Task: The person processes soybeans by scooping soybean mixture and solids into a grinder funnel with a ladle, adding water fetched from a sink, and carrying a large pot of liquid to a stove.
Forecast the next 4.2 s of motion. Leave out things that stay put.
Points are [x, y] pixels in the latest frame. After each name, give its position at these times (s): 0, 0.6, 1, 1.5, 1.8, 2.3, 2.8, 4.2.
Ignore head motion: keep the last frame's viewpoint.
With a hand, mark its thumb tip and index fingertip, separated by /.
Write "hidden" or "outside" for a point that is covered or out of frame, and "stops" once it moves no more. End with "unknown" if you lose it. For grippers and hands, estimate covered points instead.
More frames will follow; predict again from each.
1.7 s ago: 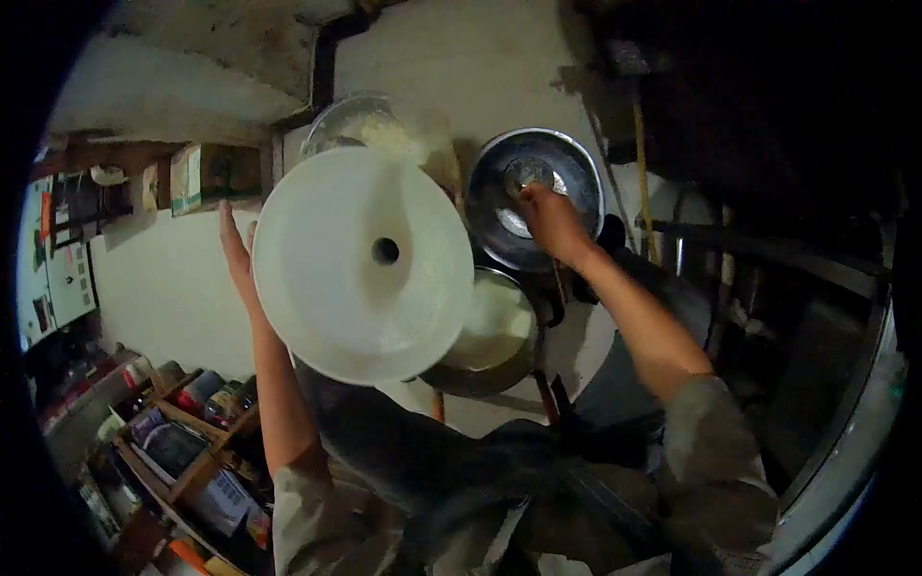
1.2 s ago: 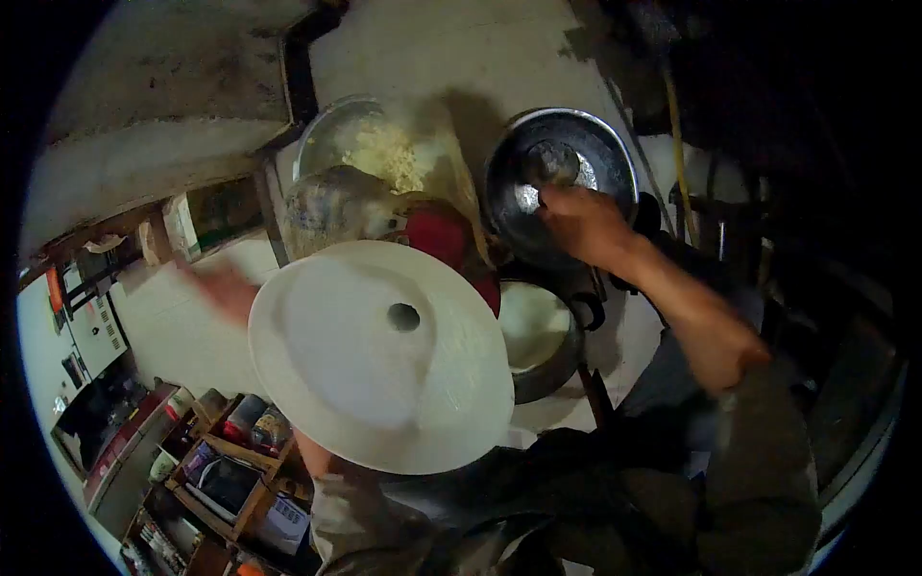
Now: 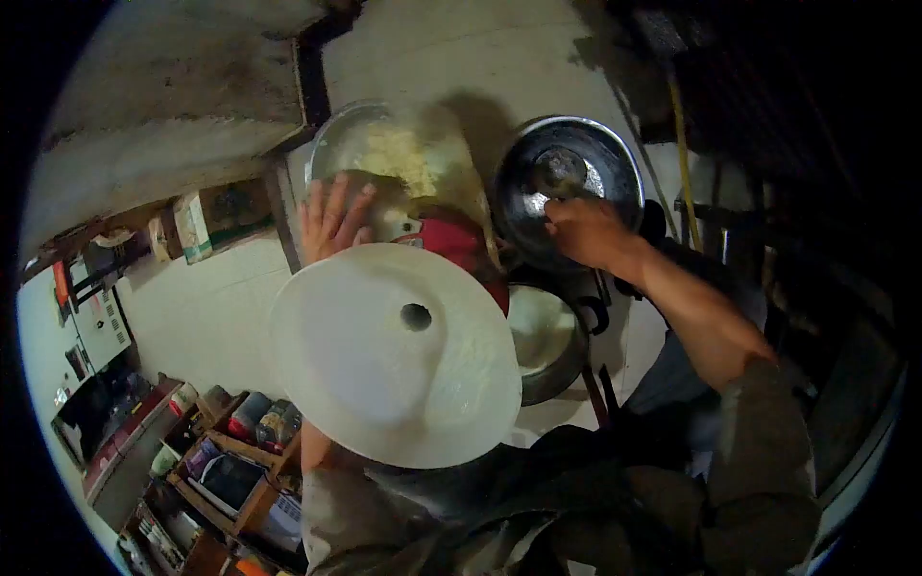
small metal ladle: [569, 194] [524, 201] hidden hidden hidden hidden hidden hidden
translucent plastic sheet: [426, 161] [379, 170] [363, 214] [381, 202] [376, 200] [367, 194] [353, 194] [277, 176]
left hand: [362, 227]/[357, 189] [328, 267]/[332, 269] [351, 258]/[354, 259] [386, 272]/[378, 264] [339, 258]/[338, 253] [317, 246]/[308, 234] [300, 256]/[293, 238] [247, 218]/[258, 207]
right hand: [552, 227]/[556, 223] [507, 187]/[515, 218] [438, 184]/[451, 203] [417, 172]/[416, 169] [402, 157]/[394, 141] [381, 157]/[378, 133] [385, 158]/[381, 130] [296, 175]/[293, 162]

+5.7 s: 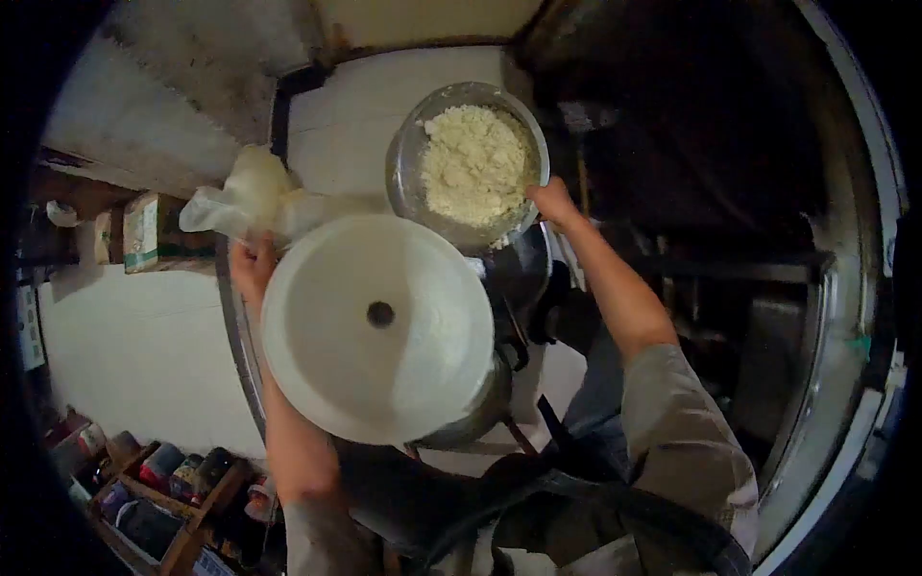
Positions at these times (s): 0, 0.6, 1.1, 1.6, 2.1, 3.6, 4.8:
translucent plastic sheet: [252, 199] [218, 199] [219, 202] [225, 200] [236, 195] [266, 198] [313, 249]
steel mixing bowl: [470, 166] [491, 206] [493, 211] [511, 202] [528, 188] [332, 177] [332, 177]
left hand: [264, 232]/[262, 228] [246, 223]/[253, 214] [245, 228]/[254, 219] [243, 222]/[252, 213] [244, 219]/[252, 211] [267, 224]/[268, 192] [339, 303]/[334, 304]
right hand: [525, 191]/[527, 186] [535, 222]/[552, 183] [534, 253]/[546, 199] [552, 248]/[566, 195] [570, 218]/[594, 175] [302, 205]/[314, 184] [427, 189]/[429, 202]

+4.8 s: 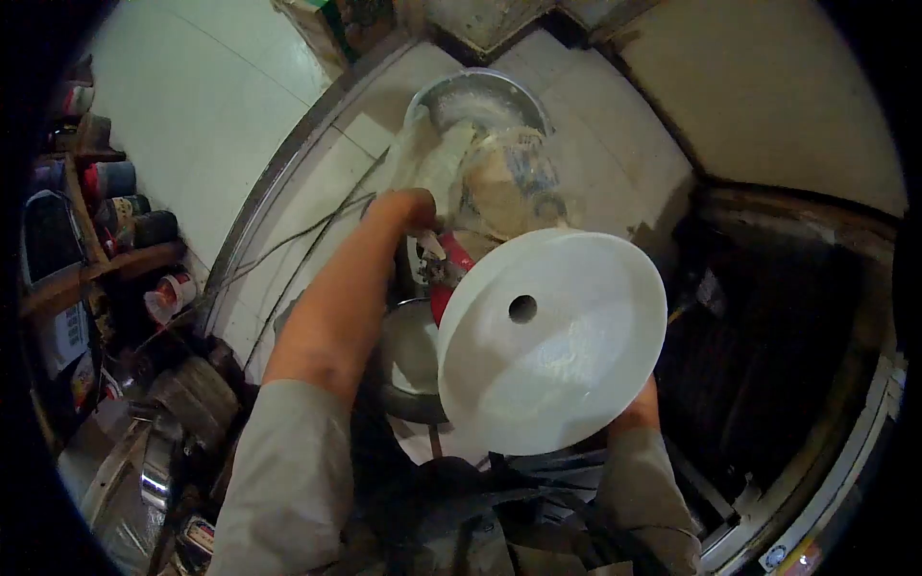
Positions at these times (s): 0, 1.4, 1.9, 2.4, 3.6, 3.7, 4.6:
long-handled steel water scoop: hidden outside outside outside [682, 555] [682, 558] outside
left hand: [429, 229]/[420, 223] [353, 278]/[365, 242] [478, 418]/[484, 411] [474, 408]/[473, 401] [461, 390]/[456, 383] [455, 374]/[451, 368] [460, 364]/[460, 359]
right hand: [579, 227]/[568, 235] outside outside outside [659, 570]/outside [660, 573]/outside outside

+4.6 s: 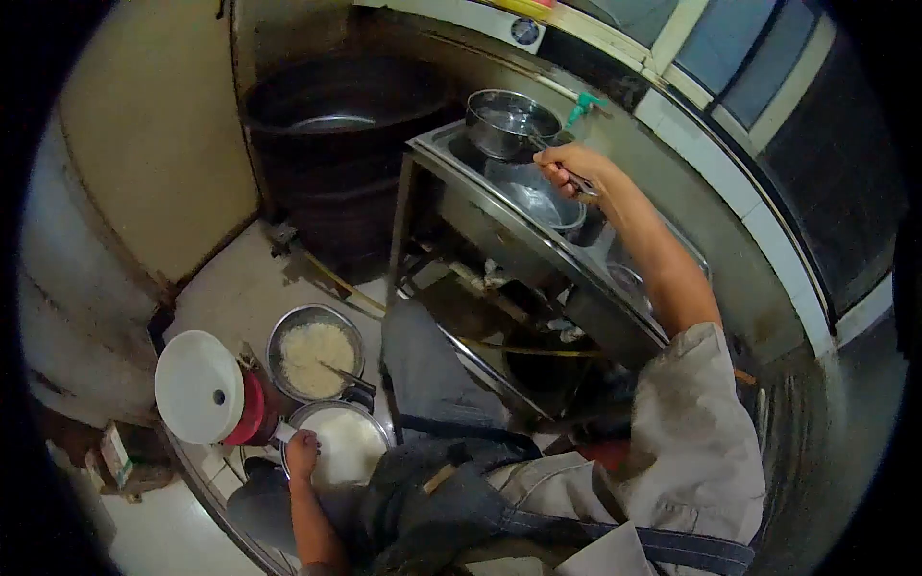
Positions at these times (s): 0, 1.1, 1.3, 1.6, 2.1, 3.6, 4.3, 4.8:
long-handled steel water scoop: [511, 125] [325, 340] [343, 348] [355, 350] [359, 344] [298, 273] [533, 161] [522, 182]
right hand: [536, 158]/[555, 167] [350, 375]/[359, 375] [366, 381]/[372, 381] [374, 381]/[378, 381] [378, 375]/[386, 375] [322, 303]/[323, 311] [569, 206]/[571, 198] [545, 218]/[552, 225]

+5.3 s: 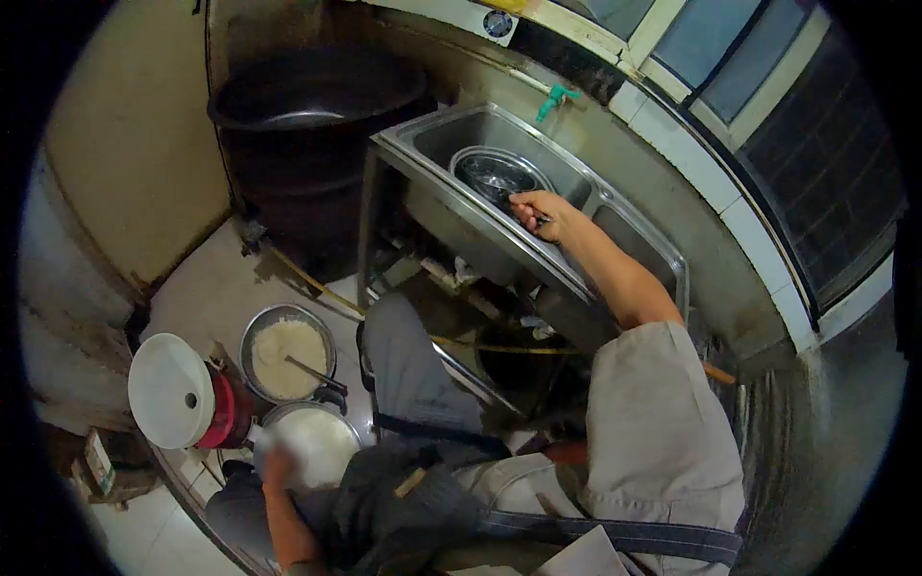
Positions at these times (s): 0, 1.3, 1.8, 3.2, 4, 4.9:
long-handled steel water scoop: [494, 176] [348, 123] [269, 302] [293, 335] [281, 310] [255, 301]
right hand: [510, 197]/[517, 206] [405, 162]/[407, 177] [314, 347]/[325, 351] [311, 361]/[317, 365] [305, 340]/[309, 340] [292, 329]/[295, 320]

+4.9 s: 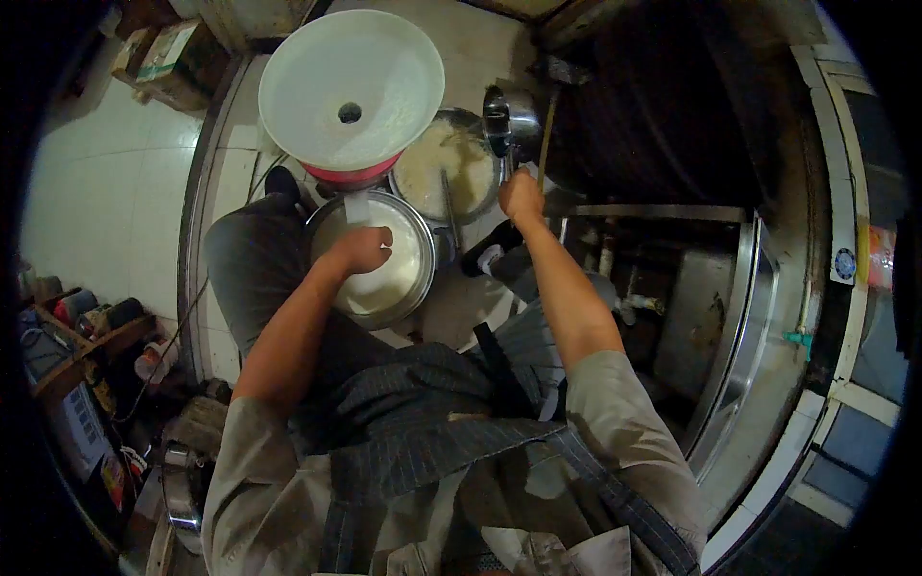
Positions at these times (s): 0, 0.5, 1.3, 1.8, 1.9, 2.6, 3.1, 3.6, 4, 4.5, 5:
long-handled steel water scoop: [511, 122] [517, 120] [818, 314] [745, 338] [739, 343] [745, 343] [794, 381] [699, 240] [512, 207] [525, 208] [544, 180]
left hand: [387, 253]/[386, 245] [383, 251]/[383, 245] [375, 244]/[371, 238] [380, 260]/[376, 258] [376, 258]/[371, 256] [372, 266]/[374, 259] [385, 267]/[381, 262] [385, 257]/[385, 252] [383, 254]/[382, 248] stops
right hand: [509, 183]/[518, 179] [512, 186]/[521, 185] [770, 363]/[767, 364] [732, 378]/[730, 381] [723, 384]/[718, 389] [740, 370]/[729, 374] [779, 417]/[768, 419] [700, 340]/[678, 334] [506, 252]/[507, 262] [507, 252]/[509, 258] [532, 241]/[540, 242]

